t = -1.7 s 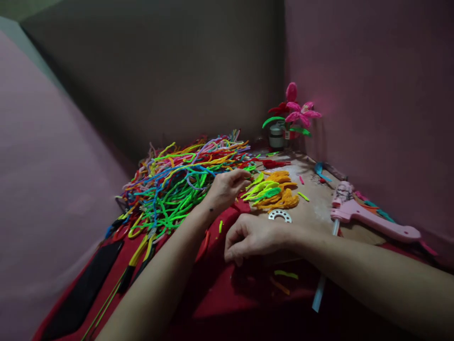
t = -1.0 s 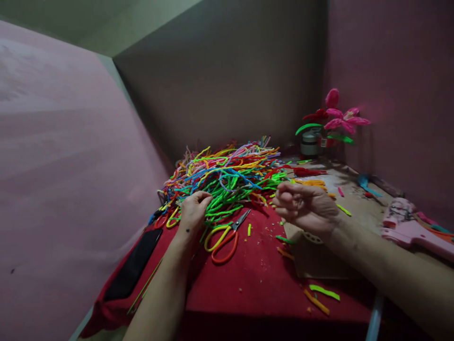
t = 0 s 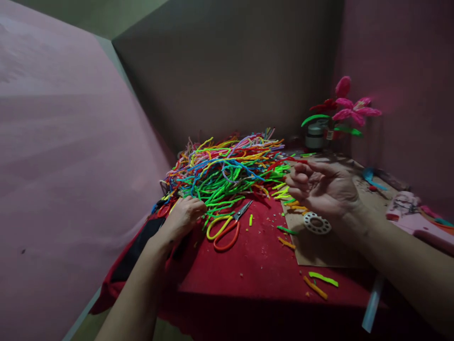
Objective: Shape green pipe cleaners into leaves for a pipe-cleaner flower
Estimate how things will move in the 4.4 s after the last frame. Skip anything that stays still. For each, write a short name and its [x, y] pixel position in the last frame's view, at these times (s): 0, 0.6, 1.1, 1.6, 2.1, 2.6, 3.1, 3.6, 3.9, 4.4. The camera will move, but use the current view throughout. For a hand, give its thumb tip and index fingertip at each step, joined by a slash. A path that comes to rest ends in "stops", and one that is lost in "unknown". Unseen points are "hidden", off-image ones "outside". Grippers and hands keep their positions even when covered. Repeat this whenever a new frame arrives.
green pipe cleaner: [216, 206] [224, 212] [214, 204] [231, 186] [293, 196] [288, 186] [292, 175] [286, 188] [278, 185] [268, 182]
left hand: [207, 211]/[205, 218] [209, 210]/[211, 218] [203, 195]/[206, 194] [220, 183]/[222, 183] [285, 205]/[284, 205] [274, 198]/[272, 201] [272, 198]/[276, 198] [267, 200]/[268, 208] [250, 196]/[248, 204] [231, 188]/[230, 196]
right hand: [307, 164]/[303, 168] [322, 151]/[315, 159] [319, 154]/[310, 163] [327, 148]/[318, 158] [345, 136]/[337, 143] [325, 148]/[319, 157] [293, 164]/[290, 170] [320, 147]/[312, 148] [331, 138]/[325, 140] [333, 140]/[326, 139]

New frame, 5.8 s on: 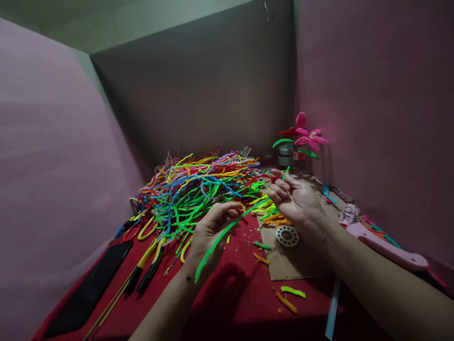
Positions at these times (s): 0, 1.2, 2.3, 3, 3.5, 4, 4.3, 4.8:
green pipe cleaner: [240, 217] [256, 224] [236, 196] [229, 196] [226, 190] [231, 194] stops
left hand: [239, 219]/[239, 208] [253, 202]/[252, 202] [239, 192]/[232, 197] [237, 197]/[237, 203] [246, 205]/[242, 212] [244, 202]/[235, 217] stops
right hand: [282, 174]/[280, 171] [258, 188]/[252, 192] [246, 210]/[243, 218] [249, 215]/[249, 216] [247, 215]/[248, 213] [246, 218]/[250, 220] [248, 216]/[247, 219] [249, 222]/[247, 225]

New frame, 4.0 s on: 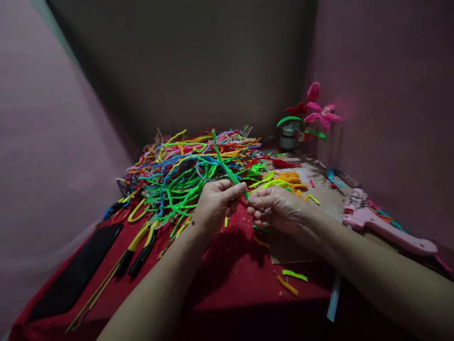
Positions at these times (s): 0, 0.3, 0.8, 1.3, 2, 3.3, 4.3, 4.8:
green pipe cleaner: [231, 175] [231, 178] [232, 177] [232, 176] [227, 175] [246, 180] [243, 183] [247, 187]
left hand: [246, 185]/[235, 201] [244, 184]/[231, 200] [244, 185]/[233, 200] [249, 190]/[239, 201] [240, 182]/[230, 197] [246, 184]/[246, 193] [250, 189]/[243, 198] [248, 194]/[251, 195]
right hand: [247, 202]/[252, 204] [249, 200]/[248, 203] [250, 206]/[248, 209] [248, 204]/[247, 204] [245, 205]/[248, 214] [247, 199]/[250, 198] [249, 201]/[252, 203] [252, 201]/[256, 204]

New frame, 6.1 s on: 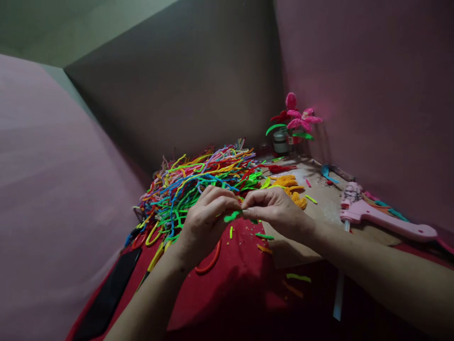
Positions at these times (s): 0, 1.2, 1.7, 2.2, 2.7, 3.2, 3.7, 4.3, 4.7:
green pipe cleaner: [233, 216] [246, 202] [239, 211] [244, 214] [243, 209] [243, 211] stops
left hand: [238, 213]/[241, 212] [236, 211]/[239, 219] [236, 213]/[235, 221] [240, 210]/[241, 216] [240, 203]/[241, 206] [238, 203]/[238, 209] [239, 204]/[239, 208] [241, 206]/[240, 216] [239, 204]/[235, 217]
right hand: [242, 213]/[243, 215] [246, 210]/[244, 216] [242, 210]/[239, 214] [245, 217]/[247, 220] [242, 213]/[243, 219] [244, 218]/[239, 215] [247, 217]/[255, 225] stops

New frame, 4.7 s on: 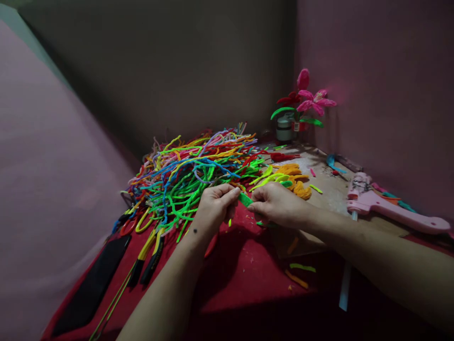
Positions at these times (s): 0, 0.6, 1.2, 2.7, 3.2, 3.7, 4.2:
green pipe cleaner: [246, 201] [245, 206] [253, 208] [248, 185] [248, 188] [247, 187] [251, 180]
left hand: [241, 190]/[237, 204] [243, 194]/[241, 199] [243, 193]/[243, 188] [248, 202]/[247, 205] [252, 206]/[250, 212] [252, 207]/[253, 209] [247, 198]/[242, 199]
right hand: [249, 208]/[257, 216] [250, 214]/[256, 219] [246, 199]/[254, 204] [253, 190]/[259, 199] [252, 195]/[256, 202] [249, 191]/[252, 201] [252, 183]/[255, 191]

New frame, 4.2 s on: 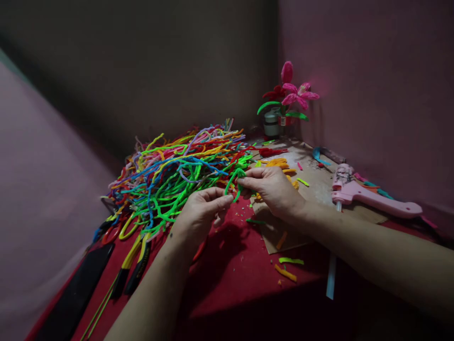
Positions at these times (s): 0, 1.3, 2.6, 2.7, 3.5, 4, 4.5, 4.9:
green pipe cleaner: [236, 178] [234, 184] [239, 186] [238, 185] [240, 193] [237, 191] [225, 182] [231, 183]
left hand: [233, 196]/[229, 198] [235, 202]/[234, 186] [247, 214]/[245, 193] [245, 204]/[242, 189] [242, 198]/[239, 203] [237, 195]/[237, 200] [230, 194]/[227, 193] [239, 199]/[235, 199]
right hand: [238, 180]/[241, 189] [235, 187]/[243, 190] [238, 188]/[247, 190] [237, 187]/[246, 190] [237, 180]/[244, 190] [235, 182]/[242, 190] [232, 196]/[238, 199] [234, 187]/[237, 187]

